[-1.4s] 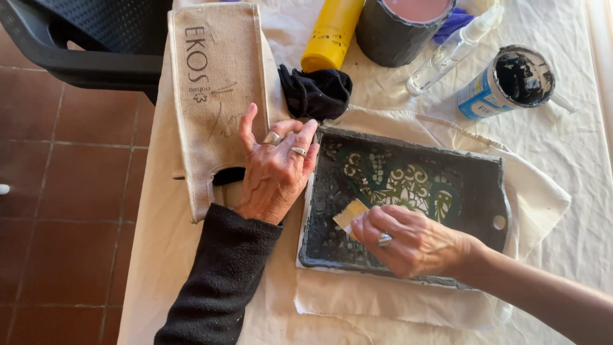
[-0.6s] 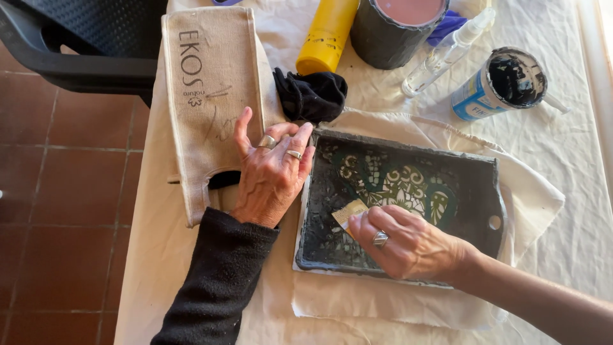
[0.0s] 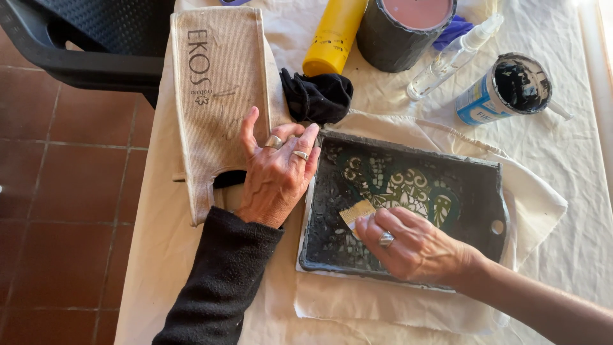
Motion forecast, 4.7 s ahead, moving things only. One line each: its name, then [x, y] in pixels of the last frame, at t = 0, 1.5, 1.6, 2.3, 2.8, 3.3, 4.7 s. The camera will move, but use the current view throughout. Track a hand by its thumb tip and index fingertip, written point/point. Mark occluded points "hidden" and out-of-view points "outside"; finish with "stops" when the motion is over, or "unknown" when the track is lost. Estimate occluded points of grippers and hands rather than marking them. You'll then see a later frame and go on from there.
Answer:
small yellow scraper card: [357, 216] [356, 188] [359, 193] [336, 169] [339, 169] [339, 177] [328, 209]
right hand: [370, 235]/[359, 222] [359, 201]/[360, 197] [361, 203]/[362, 199] [338, 179]/[342, 180] [340, 178]/[343, 178] [342, 183]/[341, 184] [339, 229]/[327, 213]

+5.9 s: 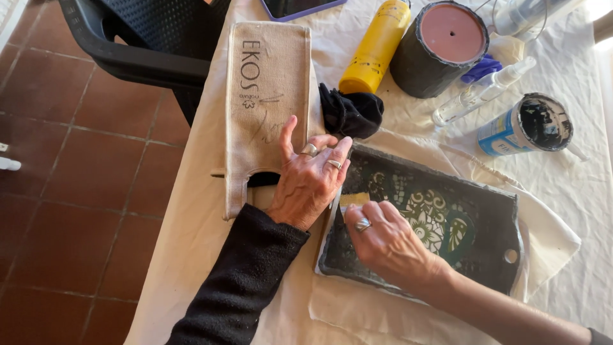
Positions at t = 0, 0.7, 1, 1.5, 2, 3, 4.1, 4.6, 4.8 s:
small yellow scraper card: [353, 203] [354, 199] [355, 195] [356, 188] [356, 188] [358, 174] [359, 176] [359, 181] [359, 171]
left hand: [342, 157]/[348, 134] [343, 156]/[348, 133] [343, 156]/[347, 133] [349, 157]/[345, 132] [347, 157]/[344, 126] stops
right hand: [357, 220]/[353, 215] [360, 218]/[353, 206] [362, 219]/[356, 209] [359, 200]/[352, 196] [361, 200]/[352, 198] [363, 184]/[355, 182] [361, 184]/[356, 185] [362, 186]/[356, 186] [361, 180]/[356, 181]

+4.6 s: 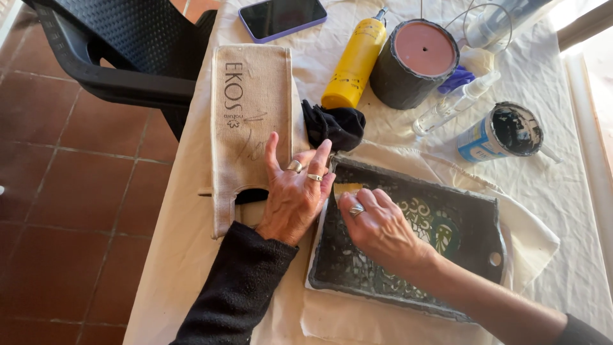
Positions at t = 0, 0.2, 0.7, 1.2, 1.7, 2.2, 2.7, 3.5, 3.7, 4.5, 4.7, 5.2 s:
small yellow scraper card: [347, 192] [347, 182] [343, 206] [352, 209] [343, 218] [337, 232] [339, 230] [338, 226] [339, 245] [348, 219] [339, 241] [340, 261]
right hand: [350, 196]/[344, 196] [349, 190]/[344, 192] [347, 227]/[340, 215] [360, 208]/[359, 200] [345, 215]/[338, 204] [342, 231]/[337, 218] [341, 228]/[338, 214] [339, 228]/[337, 215] [341, 241]/[339, 225] [349, 222]/[346, 206] [343, 234]/[339, 223] [342, 253]/[337, 240]

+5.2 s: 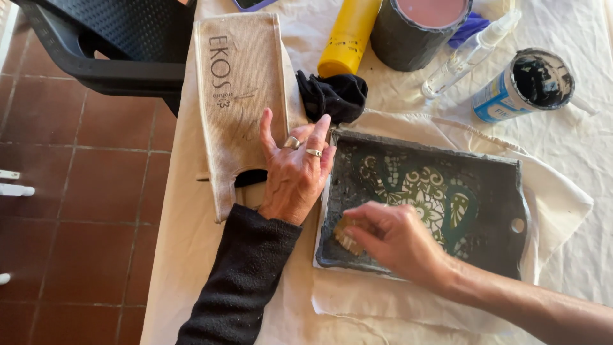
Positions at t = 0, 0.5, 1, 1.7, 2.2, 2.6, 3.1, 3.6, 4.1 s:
small yellow scraper card: [350, 235] [346, 227] [340, 234] [338, 244] [339, 243] [350, 217] [371, 212] [386, 208] [392, 225]
right hand: [352, 226]/[346, 214] [346, 224]/[338, 212] [339, 233]/[339, 224] [341, 239]/[340, 231] [340, 236]/[340, 229] [351, 219]/[352, 205] [371, 211]/[370, 205] [382, 209]/[381, 202] [397, 223]/[393, 218]

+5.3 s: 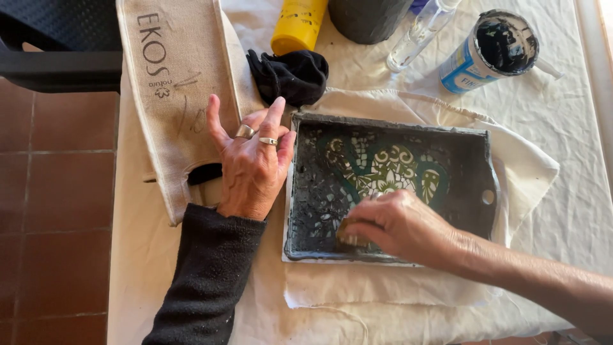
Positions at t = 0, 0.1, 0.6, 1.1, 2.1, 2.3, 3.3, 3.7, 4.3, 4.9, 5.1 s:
small yellow scraper card: [352, 234] [350, 218] [329, 236] [403, 211] [368, 159] [363, 168] [350, 167] [348, 169] [344, 164] stops
left hand: [291, 125]/[280, 93] [290, 125]/[280, 93] [289, 124]/[277, 92] [289, 127]/[282, 94] [291, 126]/[284, 98] [283, 127]/[284, 98] [285, 132]/[283, 100] [287, 134]/[284, 103] stops
right hand: [349, 223]/[350, 224] [347, 214]/[345, 216] [330, 231]/[323, 224] [413, 222]/[406, 216] [380, 173]/[374, 168] [382, 183]/[369, 175] [358, 191]/[351, 171] [362, 194]/[351, 172] [358, 190]/[350, 170] stops

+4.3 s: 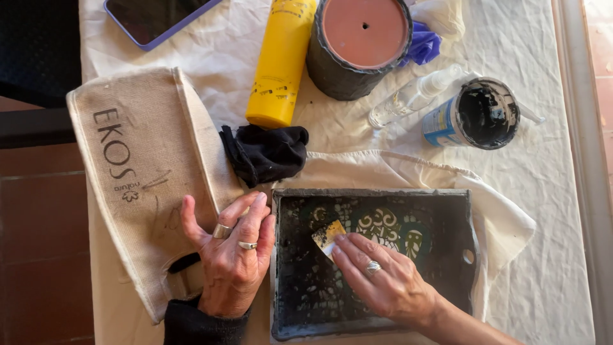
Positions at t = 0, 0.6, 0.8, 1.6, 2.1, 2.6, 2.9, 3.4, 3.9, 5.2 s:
small yellow scraper card: [329, 239] [334, 238] [333, 239] [325, 247] [334, 255] [318, 255] [316, 254] [315, 253] [312, 254] [316, 264]
right hand: [344, 268]/[336, 248] [347, 267]/[339, 245] [346, 269]/[337, 247] [339, 274]/[326, 255] [341, 282]/[331, 261] [325, 276]/[315, 262] [323, 272]/[314, 259] [323, 273]/[314, 262] [322, 274]/[308, 259] [323, 284]/[311, 269]

